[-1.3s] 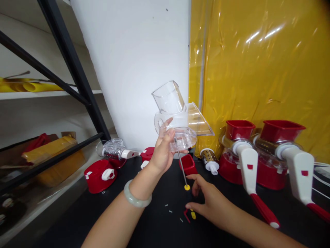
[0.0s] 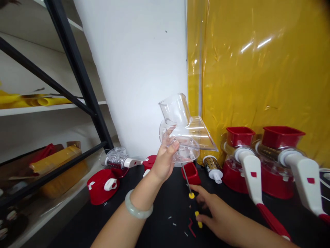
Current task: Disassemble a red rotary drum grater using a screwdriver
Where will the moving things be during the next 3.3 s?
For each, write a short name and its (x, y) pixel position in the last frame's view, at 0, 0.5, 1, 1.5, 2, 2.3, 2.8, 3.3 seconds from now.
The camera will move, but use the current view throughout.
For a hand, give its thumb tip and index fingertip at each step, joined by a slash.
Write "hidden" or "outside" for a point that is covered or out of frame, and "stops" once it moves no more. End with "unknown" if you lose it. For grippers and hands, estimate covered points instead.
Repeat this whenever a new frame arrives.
left hand: (178, 140)/(174, 127) (178, 140)/(175, 127) (178, 140)/(174, 127) (179, 142)/(174, 127) (178, 142)/(174, 127) (179, 143)/(175, 126) (182, 148)/(177, 126) (183, 147)/(177, 126)
right hand: (198, 221)/(187, 189) (196, 226)/(187, 189) (193, 224)/(189, 186) (194, 218)/(186, 185) (194, 218)/(187, 187) (195, 217)/(186, 186) (191, 224)/(186, 186) (194, 219)/(186, 182)

